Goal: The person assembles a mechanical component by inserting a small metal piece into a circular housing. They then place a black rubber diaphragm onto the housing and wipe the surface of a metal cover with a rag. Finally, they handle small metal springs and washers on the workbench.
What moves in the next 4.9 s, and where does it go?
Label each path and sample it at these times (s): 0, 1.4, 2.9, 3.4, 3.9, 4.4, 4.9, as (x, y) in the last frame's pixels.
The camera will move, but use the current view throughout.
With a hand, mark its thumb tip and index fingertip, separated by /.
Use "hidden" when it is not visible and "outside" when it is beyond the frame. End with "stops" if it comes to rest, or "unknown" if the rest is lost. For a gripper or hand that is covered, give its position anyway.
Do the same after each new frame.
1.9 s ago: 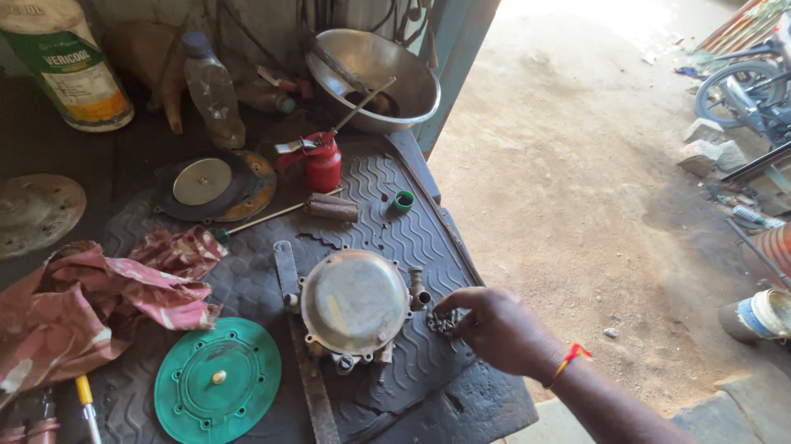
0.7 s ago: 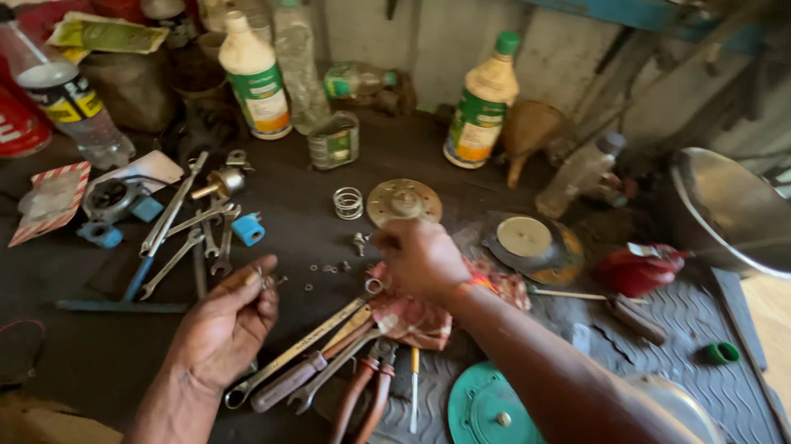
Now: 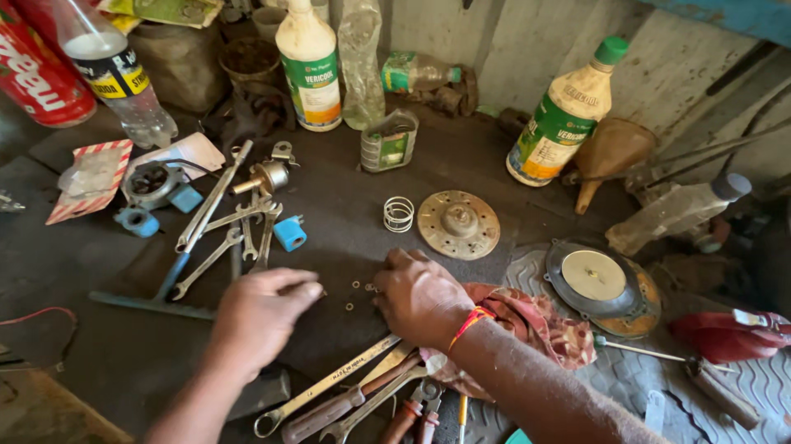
bunch of small washers and screws: (358, 290) (358, 290) (358, 290) (358, 290) (356, 301) (354, 313) (365, 313)
left hand: (313, 289)/(311, 280) outside outside (273, 296)/(277, 282) (273, 285)/(274, 271) (337, 310)/(334, 298) (349, 316)/(352, 299)
right hand: (385, 302)/(385, 290) outside outside (427, 305)/(422, 290) (348, 306)/(350, 267) (394, 344)/(362, 311) (397, 330)/(383, 317)

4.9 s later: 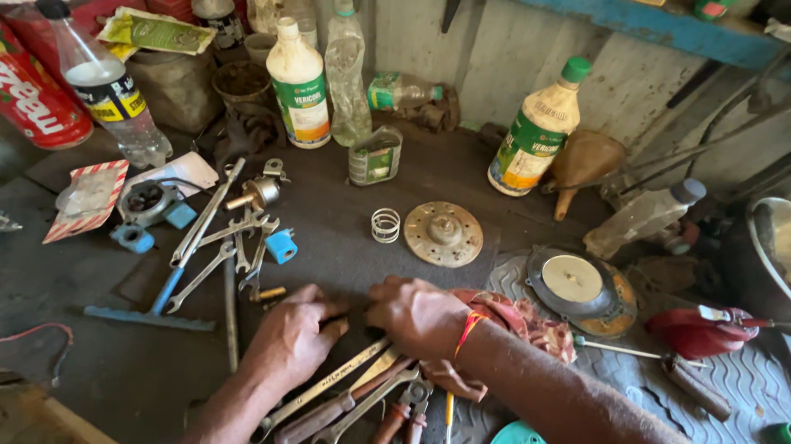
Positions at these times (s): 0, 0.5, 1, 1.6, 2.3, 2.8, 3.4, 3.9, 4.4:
silver coil spring: (386, 226) (386, 226) (386, 226) (386, 226) (386, 226) (385, 226) (448, 238) outside outside
bunch of small washers and screws: (358, 324) (368, 324) (378, 325) (393, 297) (409, 267) hidden hidden hidden hidden
small metal piece: hidden hidden hidden hidden hidden hidden (377, 244) (407, 280) outside
left hand: (342, 328)/(344, 312) (347, 323)/(343, 317) (355, 317)/(355, 309) (366, 324)/(369, 318) (361, 320)/(368, 317) (344, 235)/(346, 233) (389, 247)/(374, 240) (419, 283)/(408, 279) outside
right hand: (389, 340)/(375, 327) (386, 321)/(375, 307) (387, 322)/(393, 306) (374, 326)/(384, 308) (408, 251)/(402, 254) (394, 223)/(416, 224) (467, 239)/(475, 248) outside outside

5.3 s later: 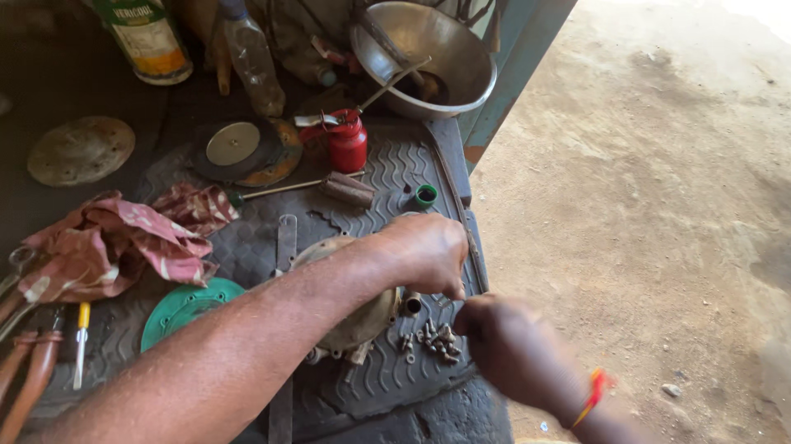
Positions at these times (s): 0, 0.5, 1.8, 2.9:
left hand: (455, 299)/(442, 277) (443, 310)/(446, 287) (266, 335)/(264, 296) (411, 361)/(418, 341)
right hand: (475, 331)/(459, 326) (456, 356)/(444, 333) (487, 365)/(490, 363) (496, 366)/(497, 352)

